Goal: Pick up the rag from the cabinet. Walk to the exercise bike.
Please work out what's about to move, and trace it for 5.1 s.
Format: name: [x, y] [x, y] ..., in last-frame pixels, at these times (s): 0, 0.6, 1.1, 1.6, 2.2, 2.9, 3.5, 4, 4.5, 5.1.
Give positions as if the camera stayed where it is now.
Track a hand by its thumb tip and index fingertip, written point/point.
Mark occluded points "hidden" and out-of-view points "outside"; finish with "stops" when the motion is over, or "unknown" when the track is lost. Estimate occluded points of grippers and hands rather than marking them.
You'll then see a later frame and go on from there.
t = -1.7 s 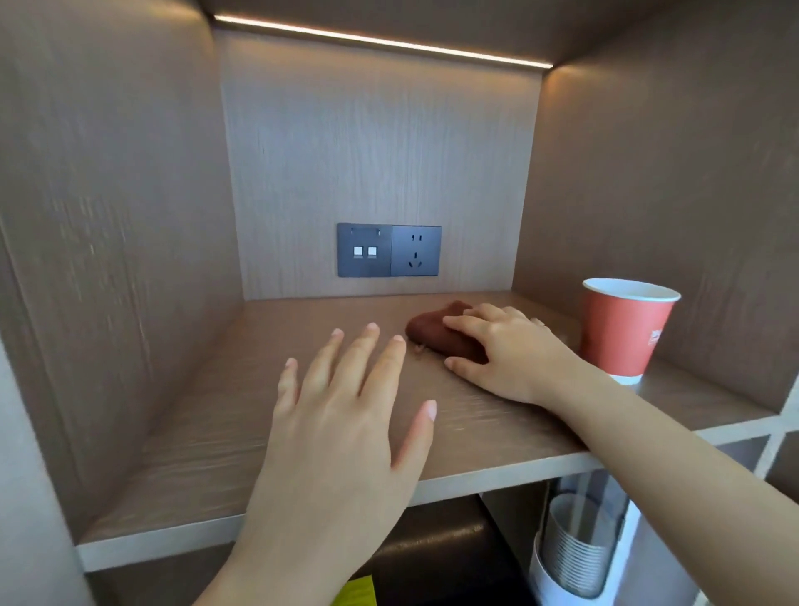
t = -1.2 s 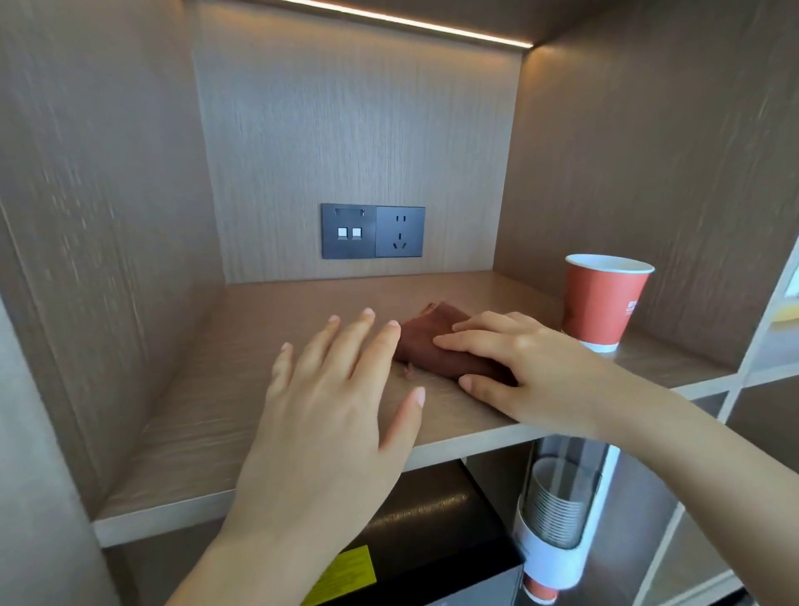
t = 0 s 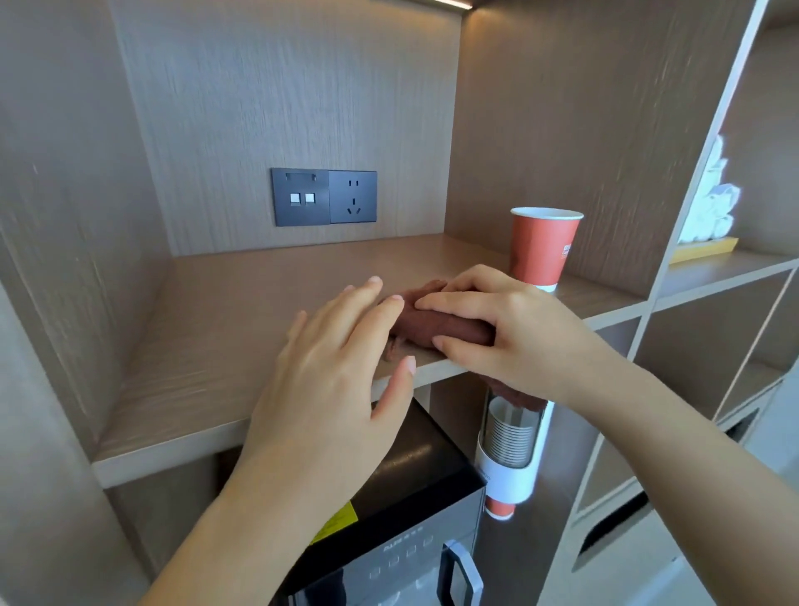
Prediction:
brown rag: [447, 325] [567, 577] outside hidden hidden hidden hidden hidden hidden hidden
left hand: [412, 357]/[401, 302] [474, 595]/[485, 521] outside unknown
right hand: [433, 336]/[407, 295] [556, 596]/[540, 520] outside unknown

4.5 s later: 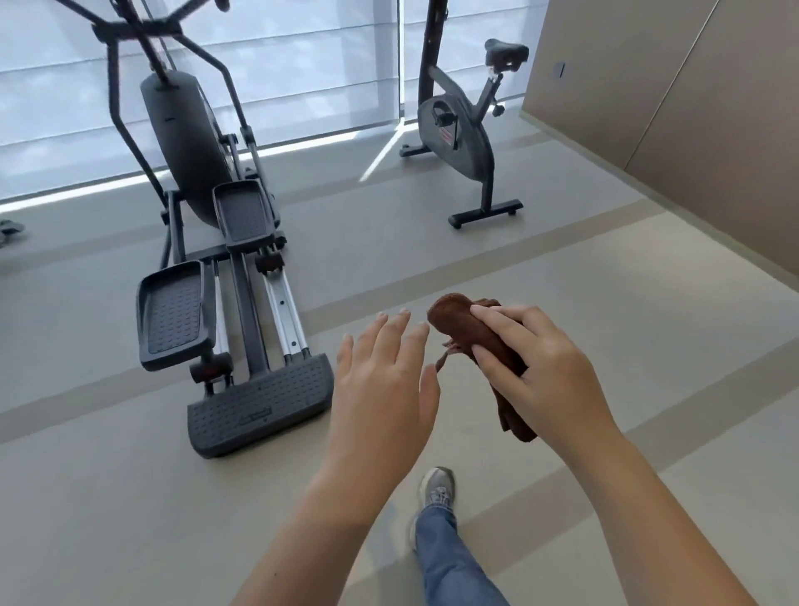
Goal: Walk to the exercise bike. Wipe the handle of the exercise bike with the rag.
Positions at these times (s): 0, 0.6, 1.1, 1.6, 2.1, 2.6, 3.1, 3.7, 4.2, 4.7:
brown rag: [481, 340] [484, 120] [451, 38] [478, 3] outside outside outside outside outside outside
left hand: [424, 371]/[418, 331] [445, 146]/[442, 128] [422, 54]/[421, 39] [458, 12]/[458, 0] outside outside outside outside outside outside
right hand: [475, 348]/[473, 306] [479, 123]/[480, 106] [449, 40]/[451, 28] [476, 5]/outside outside outside outside outside outside outside

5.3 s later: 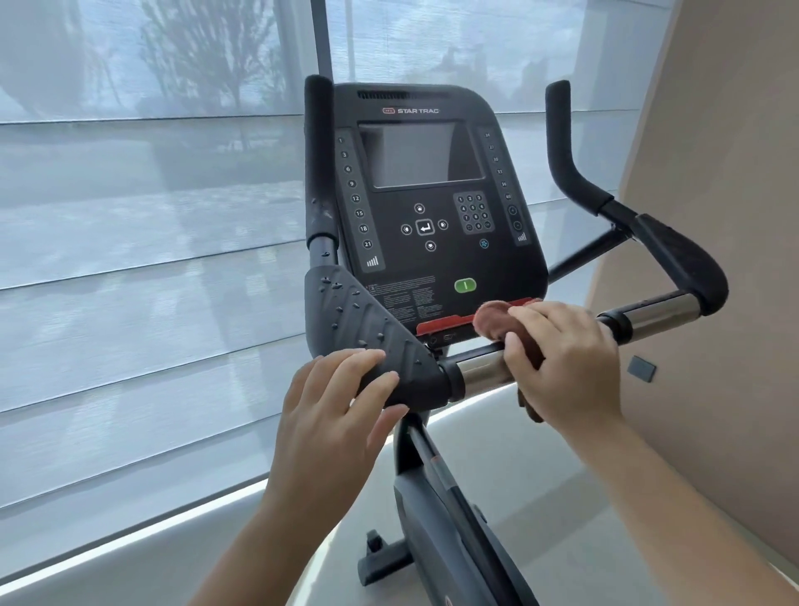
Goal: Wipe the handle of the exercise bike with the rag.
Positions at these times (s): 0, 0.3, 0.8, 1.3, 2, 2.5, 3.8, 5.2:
brown rag: [512, 334] [446, 350] [475, 342] [540, 331] [529, 331] [532, 345] [470, 373] [670, 307]
left hand: [397, 394]/[385, 375] [394, 393]/[382, 374] [401, 392]/[384, 372] [457, 398]/[445, 382] [503, 366]/[498, 362] [466, 386]/[477, 368] [440, 393]/[438, 381] [587, 351]/[591, 327]
right hand: [513, 330]/[516, 315] [449, 348]/[453, 331] [485, 337]/[482, 327] [552, 321]/[545, 310] [541, 326]/[528, 312] [527, 337]/[511, 311] [446, 419]/[433, 336] [655, 315]/[648, 281]

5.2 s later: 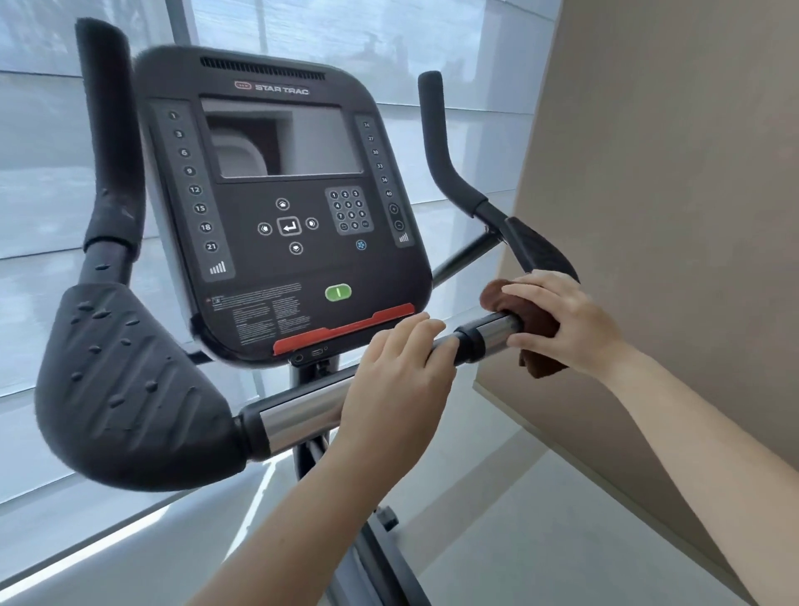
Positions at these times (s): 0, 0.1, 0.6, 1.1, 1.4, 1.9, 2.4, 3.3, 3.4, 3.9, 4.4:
brown rag: [524, 319] [504, 325] [474, 328] [489, 323] [465, 329] [473, 327] [548, 330] [510, 323] [473, 334] [392, 365] [174, 337]
left hand: [437, 374]/[441, 347] [447, 373]/[447, 347] [438, 369]/[446, 352] [449, 367]/[452, 348] [453, 361]/[456, 346] [458, 359]/[460, 341] [451, 372]/[455, 345] [430, 378]/[441, 351] [407, 377]/[412, 349] [295, 426]/[297, 405] [51, 467]/[39, 423]
right hand: [508, 329]/[507, 290] [489, 316]/[486, 294] [476, 312]/[461, 304] [498, 308]/[482, 296] [474, 317]/[462, 305] [483, 318]/[469, 303] [490, 300]/[476, 321] [488, 312]/[477, 294] [460, 322]/[448, 303] [378, 353]/[371, 328] [144, 302]/[154, 255]

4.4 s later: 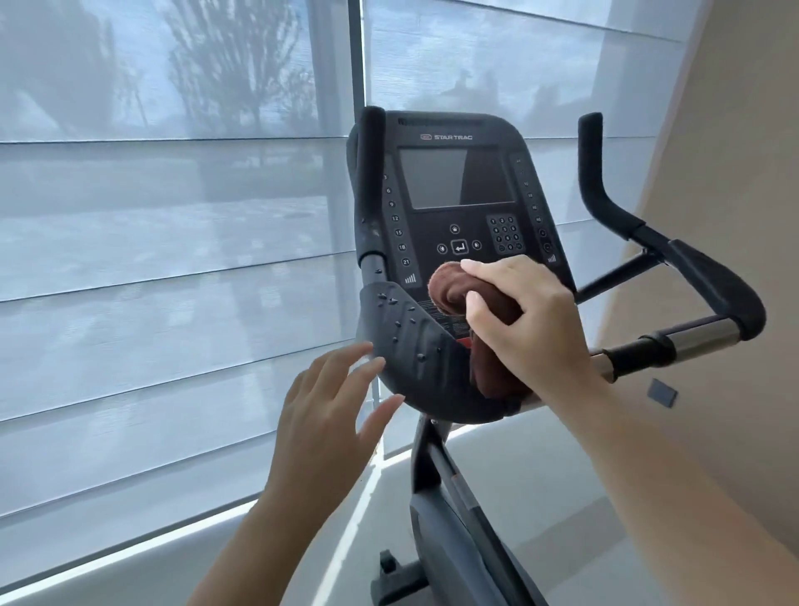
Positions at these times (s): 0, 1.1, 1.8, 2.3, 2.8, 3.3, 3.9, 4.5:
brown rag: [478, 315] [434, 337] [432, 335] [385, 327] [359, 315] [371, 334] [406, 380] [485, 390]
left hand: [401, 392]/[377, 367] [376, 368]/[377, 337] [378, 362]/[371, 325] [339, 339]/[348, 326] [338, 352]/[347, 327] [370, 308]/[376, 292] [375, 331]/[374, 299] [383, 377]/[390, 332]
right hand: [473, 289]/[461, 261] [393, 307]/[371, 275] [405, 323]/[388, 295] [368, 313]/[363, 285] [346, 318]/[348, 293] [358, 323]/[361, 302] [404, 367]/[388, 328] [456, 360]/[436, 330]

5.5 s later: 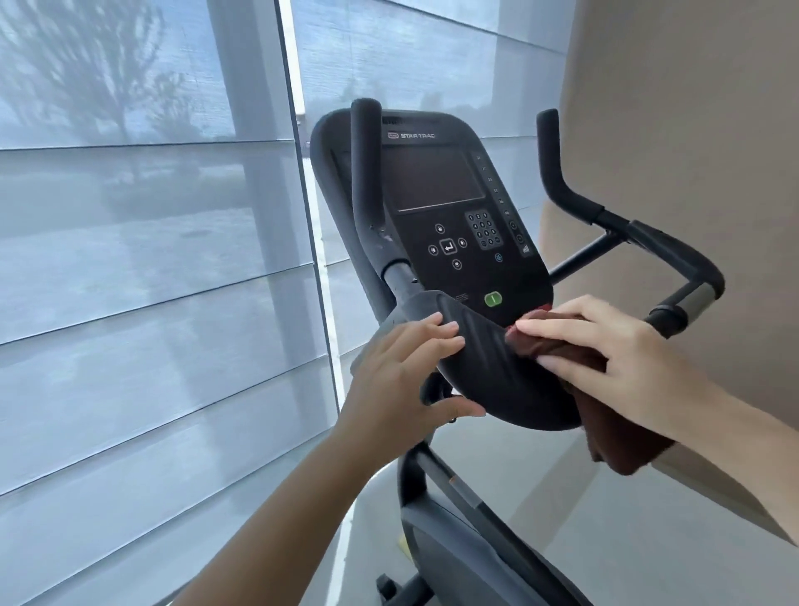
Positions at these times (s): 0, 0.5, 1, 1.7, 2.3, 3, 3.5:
brown rag: [584, 381] [410, 300] [400, 293] [391, 283] [399, 283] [366, 229] [357, 172]
left hand: [481, 404]/[459, 344] [354, 371]/[351, 341] [354, 299]/[359, 279] [377, 286]/[381, 255] [373, 267]/[381, 250] [360, 219]/[370, 195] [351, 151]/[355, 116]
right hand: [541, 358]/[514, 320] [371, 259]/[373, 222] [375, 264]/[402, 223] [366, 316]/[404, 229] [384, 293]/[414, 249] [342, 223]/[381, 167] [333, 135]/[374, 102]

